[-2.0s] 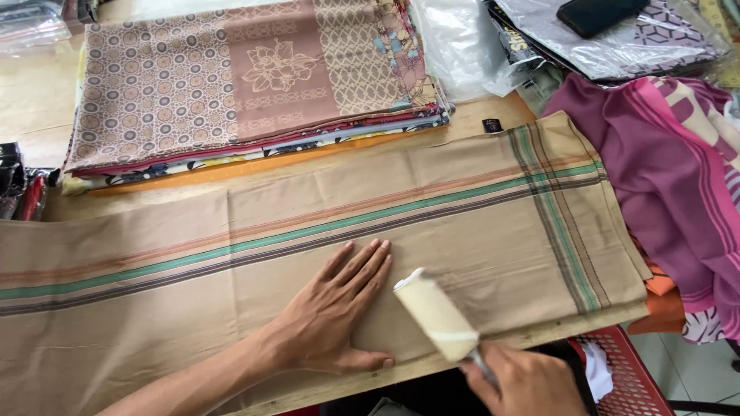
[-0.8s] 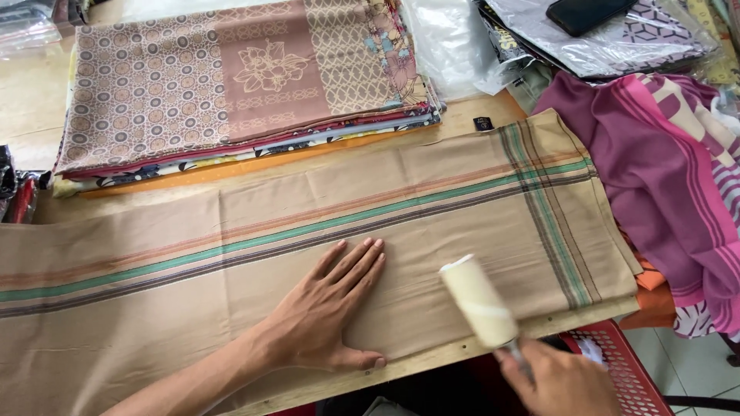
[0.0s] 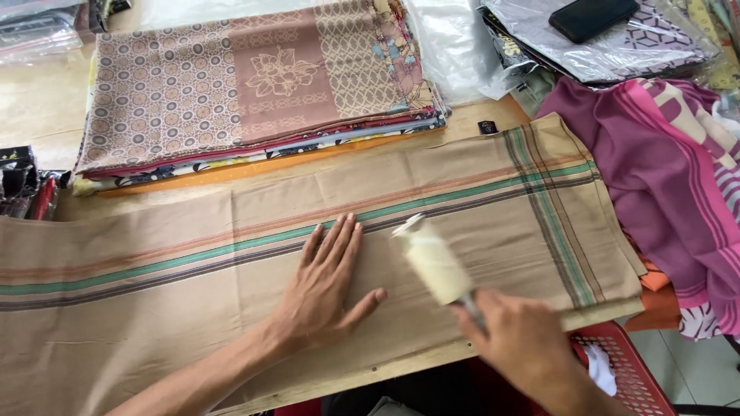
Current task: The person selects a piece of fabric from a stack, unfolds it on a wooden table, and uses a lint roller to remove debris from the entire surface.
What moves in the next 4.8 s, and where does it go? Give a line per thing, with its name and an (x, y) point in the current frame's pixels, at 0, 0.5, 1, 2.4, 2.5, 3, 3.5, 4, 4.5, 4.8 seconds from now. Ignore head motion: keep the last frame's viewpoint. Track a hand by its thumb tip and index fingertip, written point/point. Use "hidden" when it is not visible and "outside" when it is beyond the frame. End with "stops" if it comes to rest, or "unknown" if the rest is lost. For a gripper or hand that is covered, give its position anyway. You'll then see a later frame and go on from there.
white lint roller: (441, 272) (552, 216) (493, 250) (473, 319) (514, 297) (594, 252) (432, 259) (593, 205) (438, 325) (540, 268)
left hand: (383, 296)/(364, 226) (380, 294)/(370, 230) (383, 296)/(371, 230) (388, 314)/(392, 246) (388, 314)/(392, 245) (386, 313)/(389, 242) (365, 273)/(358, 216) (370, 275)/(357, 217) (390, 328)/(397, 253) (391, 335)/(404, 263)
right hand: (460, 313)/(480, 310) (548, 248)/(568, 270) (502, 296)/(528, 312) (493, 364)/(514, 360) (526, 340)/(551, 354) (585, 291)/(609, 317) (446, 296)/(474, 305) (590, 233)/(606, 263) (457, 365)/(478, 360) (543, 310)/(562, 321)

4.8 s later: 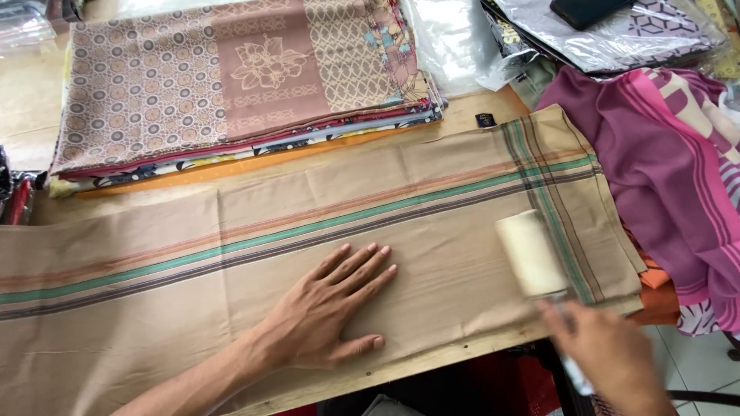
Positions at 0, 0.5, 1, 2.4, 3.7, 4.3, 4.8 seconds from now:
white lint roller: (536, 265) (603, 261) (486, 312) (605, 195) (490, 155) (461, 164) (524, 143)
left hand: (384, 340)/(398, 265) (402, 331)/(410, 252) (427, 296)/(434, 234) (400, 242)/(395, 190) (372, 207)/(357, 161) (382, 209)/(362, 165) (379, 210)/(361, 162)
right hand: (539, 308)/(558, 317) (594, 303)/(612, 316) (508, 360)/(521, 349) (597, 226)/(619, 259) (489, 190)/(514, 209) (469, 197)/(488, 213) (523, 178)/(549, 205)

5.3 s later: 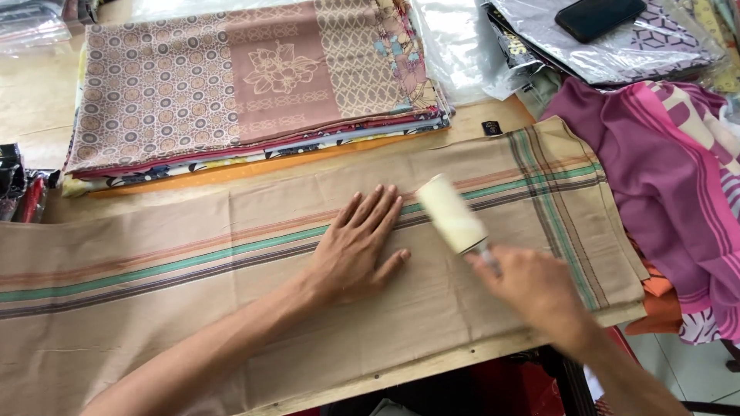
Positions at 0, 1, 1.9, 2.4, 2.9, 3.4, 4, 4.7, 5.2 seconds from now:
white lint roller: (458, 223) (418, 271) (441, 284) (563, 223) (504, 272) (524, 290) (501, 320) (633, 279) (432, 294)
left hand: (409, 251)/(401, 192) (402, 251)/(393, 184) (407, 255)/(406, 195) (420, 292)/(433, 229) (421, 280)/(431, 225) (438, 337)/(451, 262) (436, 361)/(443, 253) (436, 358)/(442, 254) (386, 234)/(394, 187)
right hand: (472, 262)/(493, 270) (437, 303)/(456, 306) (461, 325)/(484, 330) (565, 255)/(577, 268) (522, 326)/(543, 330) (536, 334)/(555, 343) (524, 370)/(536, 368) (622, 312)/(642, 348) (458, 332)/(480, 329)

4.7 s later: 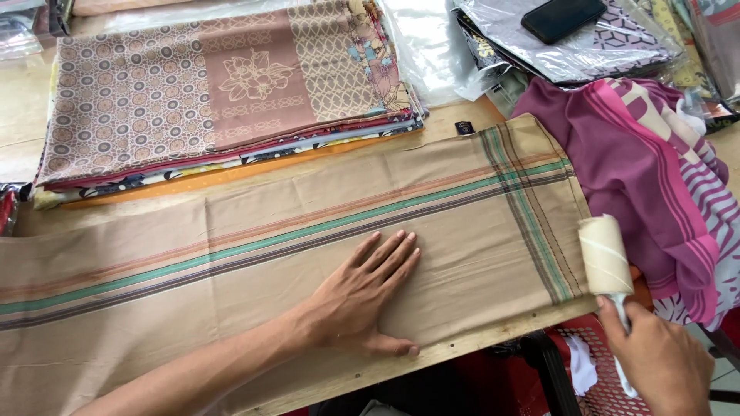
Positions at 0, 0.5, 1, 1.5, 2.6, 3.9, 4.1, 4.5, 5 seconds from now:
white lint roller: (607, 267) (416, 292) (578, 199) (410, 319) (417, 335) (591, 252) (603, 245) (398, 304) (560, 192)
left hand: (417, 353)/(421, 250) (366, 234)/(373, 187) (371, 234)/(371, 185) (373, 234)/(372, 185) (386, 253)/(391, 213) (397, 266)/(406, 222) (398, 267)/(405, 221) (360, 217)/(360, 175) (360, 217)/(359, 174)
right hand: (598, 299)/(619, 334) (441, 327)/(463, 324) (577, 229)/(596, 252) (446, 345)/(465, 350) (443, 372)/(463, 366) (590, 286)/(608, 322) (591, 275)/(610, 308) (431, 334)/(446, 321) (560, 222)/(580, 236)

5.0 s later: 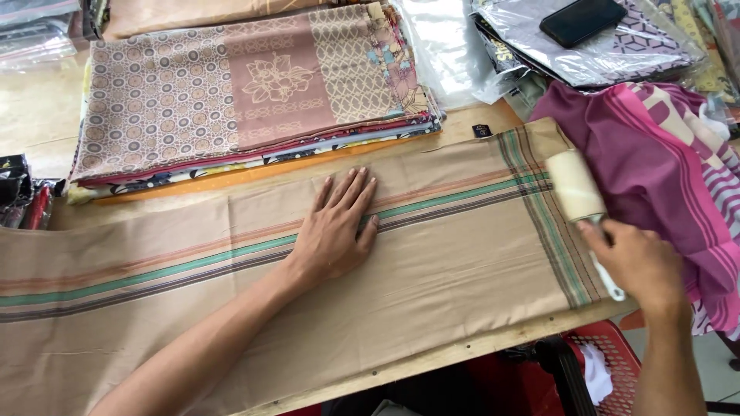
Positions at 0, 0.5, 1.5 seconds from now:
white lint roller: (577, 196) (420, 235) (419, 210)
left hand: (377, 218)/(376, 176) (362, 210)/(360, 172) (376, 207)/(351, 155)
right hand: (578, 226)/(597, 241) (446, 271)/(463, 274) (434, 248)/(457, 254)

